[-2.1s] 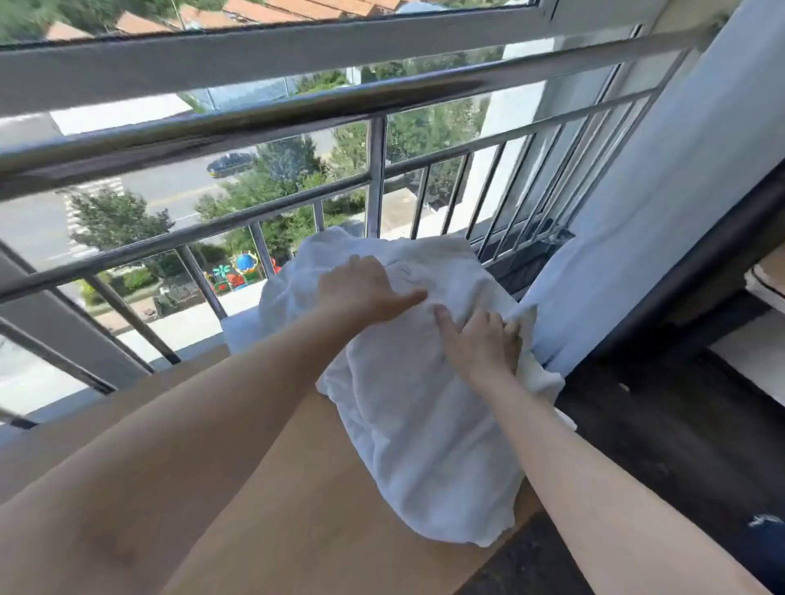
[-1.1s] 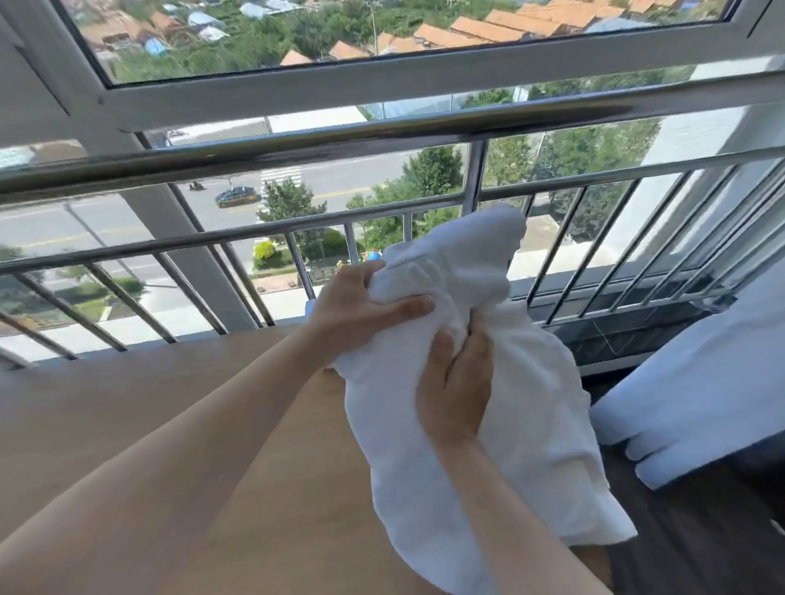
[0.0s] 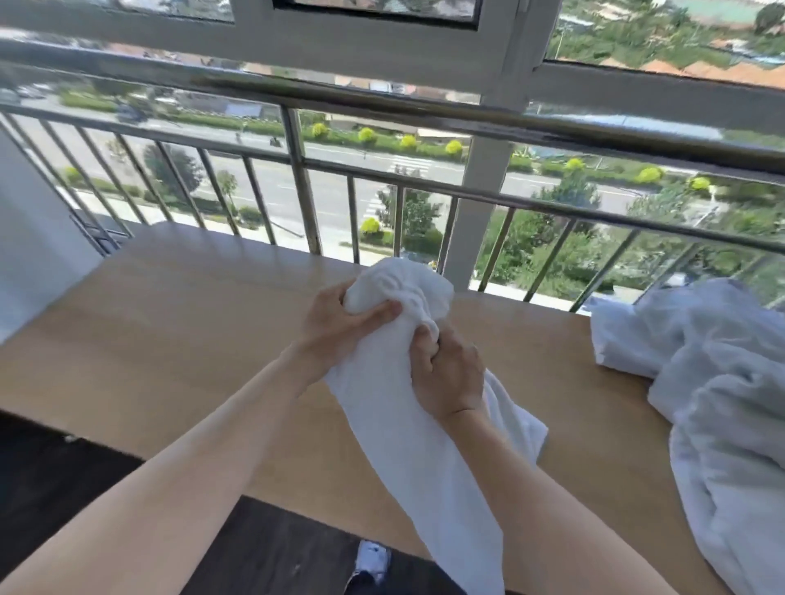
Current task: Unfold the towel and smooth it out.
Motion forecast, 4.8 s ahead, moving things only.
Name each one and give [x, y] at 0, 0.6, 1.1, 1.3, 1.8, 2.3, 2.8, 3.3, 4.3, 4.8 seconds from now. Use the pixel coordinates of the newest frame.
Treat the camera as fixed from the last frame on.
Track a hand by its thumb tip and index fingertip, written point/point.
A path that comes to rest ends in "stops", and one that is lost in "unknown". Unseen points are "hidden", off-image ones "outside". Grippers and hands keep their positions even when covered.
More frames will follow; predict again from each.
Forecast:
white hotel towel: [423, 393] [347, 369] [333, 367] [318, 364] [325, 369] [350, 368] [376, 375] [345, 366] [311, 357] [312, 356]
left hand: [400, 304]/[386, 300] [260, 343]/[242, 353] [276, 319]/[280, 338] [272, 313]/[279, 320] [260, 286]/[285, 319] [285, 298]/[278, 305] [275, 310]/[263, 332] [261, 315]/[273, 337] [238, 291]/[241, 276] [223, 314]/[225, 318]
right hand: [429, 329]/[429, 334] [284, 344]/[304, 357] [280, 333]/[294, 355] [291, 331]/[304, 355] [310, 343]/[314, 364] [350, 350]/[353, 371] [328, 335]/[337, 342] [278, 341]/[303, 326] [233, 332]/[262, 320] [231, 335]/[261, 312]

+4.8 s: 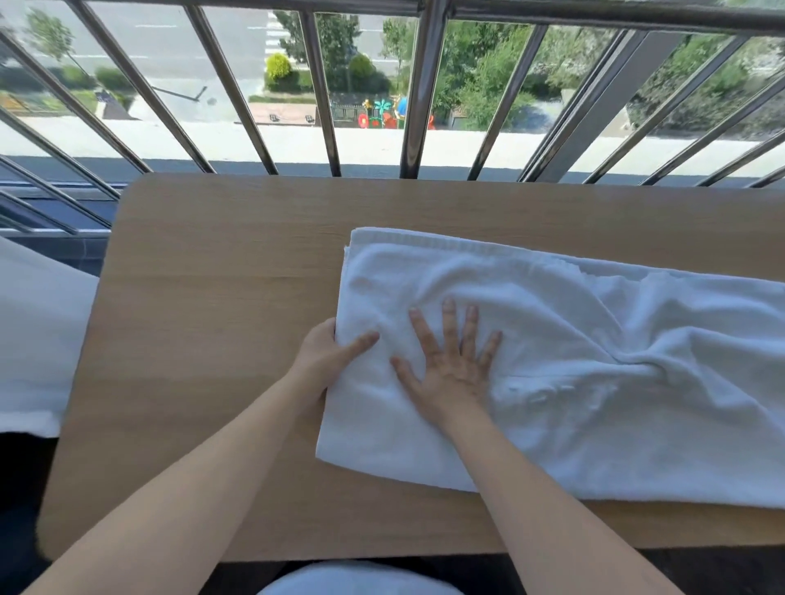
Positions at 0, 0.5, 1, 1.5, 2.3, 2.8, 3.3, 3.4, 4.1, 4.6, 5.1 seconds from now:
white hotel towel: [570, 374] [573, 379] [573, 385] [570, 380] [600, 364] [641, 363] [653, 360] [651, 357] [606, 368] [602, 370] [620, 372]
left hand: [381, 334]/[366, 329] [369, 380]/[346, 396] [362, 400]/[333, 397] [504, 394]/[494, 361] [733, 338]/[702, 283] [751, 296]/[726, 278] [778, 301]/[761, 282] [772, 304]/[762, 273] [679, 373]/[656, 333] [701, 423]/[691, 368] [691, 373]/[688, 340]
right hand: [398, 355]/[420, 308] [415, 377]/[432, 332] [433, 395]/[446, 349] [593, 389]/[608, 361] outside outside outside outside outside outside [723, 332]/[724, 295]

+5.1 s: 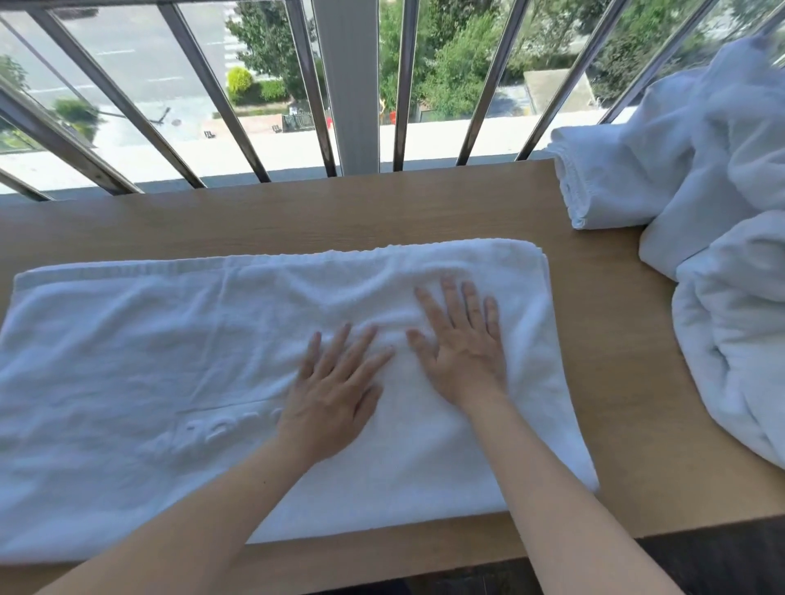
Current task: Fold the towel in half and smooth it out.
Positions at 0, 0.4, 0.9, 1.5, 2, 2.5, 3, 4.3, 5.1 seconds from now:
white hotel towel: [282, 393] [276, 393] [268, 387] [267, 386] [274, 386] [276, 384] [276, 388] [274, 390] [266, 388]
left hand: [374, 383]/[380, 344] [377, 401]/[379, 349] [383, 398]/[385, 343] [366, 364]/[363, 317] [382, 374]/[372, 314] [381, 371]/[366, 308] [382, 369]/[368, 309] [106, 365]/[103, 314] [120, 436]/[111, 383]
right hand: [419, 330]/[427, 287] [427, 332]/[442, 292] [482, 405]/[517, 368] [419, 373]/[426, 328] [472, 271]/[488, 238] [444, 358]/[467, 316] [451, 412]/[475, 370] [201, 402]/[224, 352] [214, 399]/[230, 351]

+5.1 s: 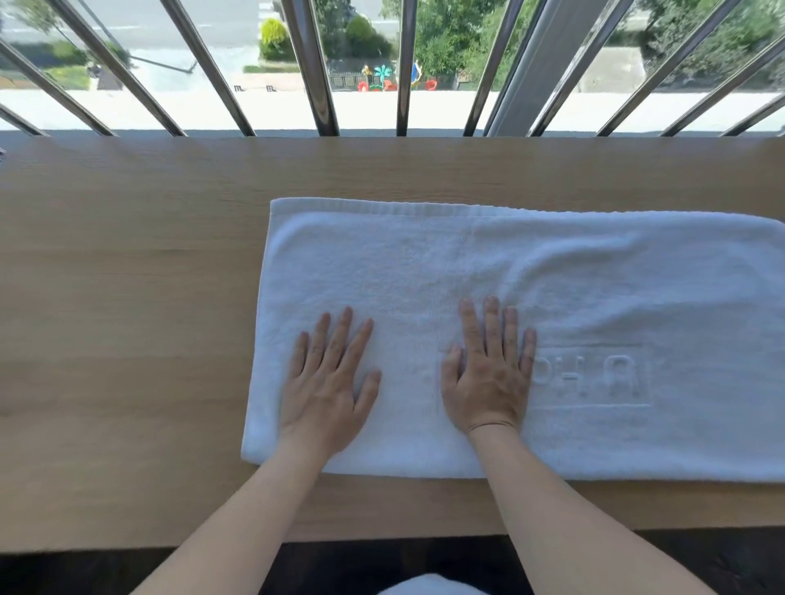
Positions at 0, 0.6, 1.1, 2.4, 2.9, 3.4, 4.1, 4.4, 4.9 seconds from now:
white hotel towel: [527, 341] [524, 342] [520, 344] [531, 333] [534, 337] [540, 344] [504, 340] [508, 334] [595, 335]
left hand: [372, 372]/[361, 321] [320, 247]/[302, 206] [446, 308]/[459, 274] [650, 261]/[674, 237] [511, 322]/[507, 278] [348, 382]/[336, 331] [553, 377]/[554, 328] [650, 343]/[651, 296] outside
right hand: [458, 347]/[474, 302] [457, 348]/[475, 304] [470, 351]/[479, 312] [545, 363]/[570, 318] [564, 364]/[573, 320] [563, 364]/[570, 322] [594, 366]/[612, 325] [725, 356]/[752, 325] outside

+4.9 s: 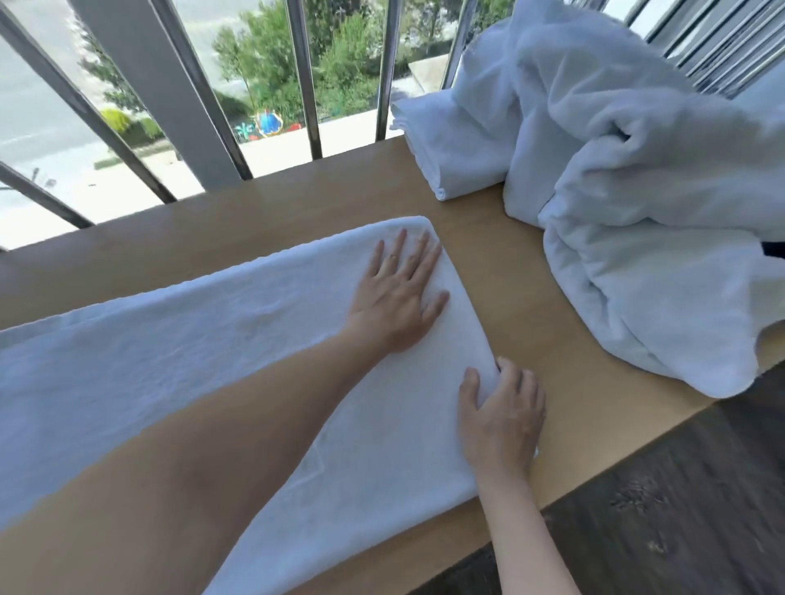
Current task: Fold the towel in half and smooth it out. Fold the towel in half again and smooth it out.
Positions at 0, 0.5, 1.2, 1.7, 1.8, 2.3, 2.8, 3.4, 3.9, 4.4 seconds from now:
white hotel towel: [239, 417] [238, 416] [93, 478] outside outside outside outside outside outside outside
left hand: [443, 290]/[431, 243] [447, 262]/[427, 230] [259, 256]/[250, 267] outside outside outside outside outside outside outside
right hand: [473, 371]/[497, 363] [438, 368]/[454, 398] [199, 457]/[225, 452] outside outside outside outside outside outside outside

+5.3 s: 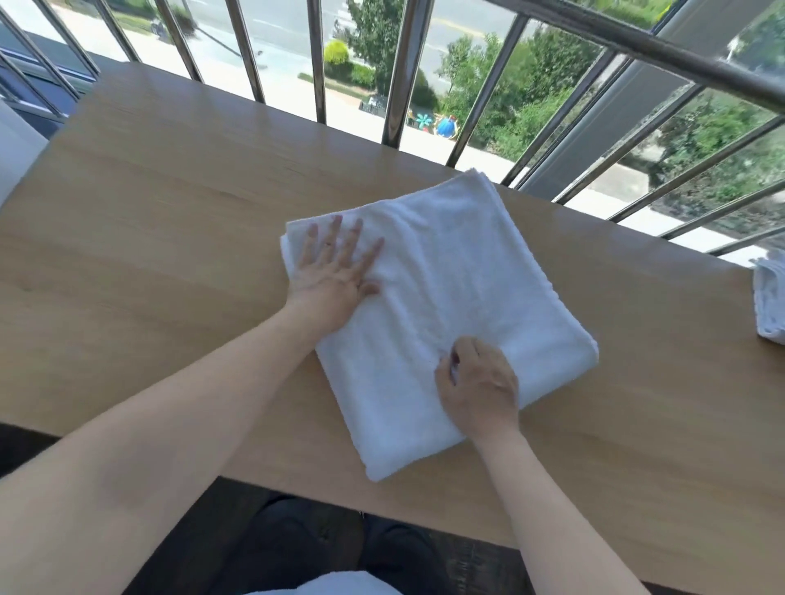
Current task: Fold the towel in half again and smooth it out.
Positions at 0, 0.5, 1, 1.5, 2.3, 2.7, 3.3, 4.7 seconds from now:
left hand: [375, 275]/[373, 231] [408, 318]/[400, 274] [413, 296]/[411, 254] [411, 295]/[412, 254] [414, 304]/[421, 267] [424, 253]/[433, 212] [472, 247]/[488, 221] [415, 372]/[422, 328]
right hand: [449, 359]/[459, 368] [438, 331]/[435, 293] [522, 240]/[542, 218] [515, 260]/[536, 235] [464, 325]/[498, 298] [442, 325]/[472, 291] [445, 327]/[474, 293] [473, 370]/[509, 338]

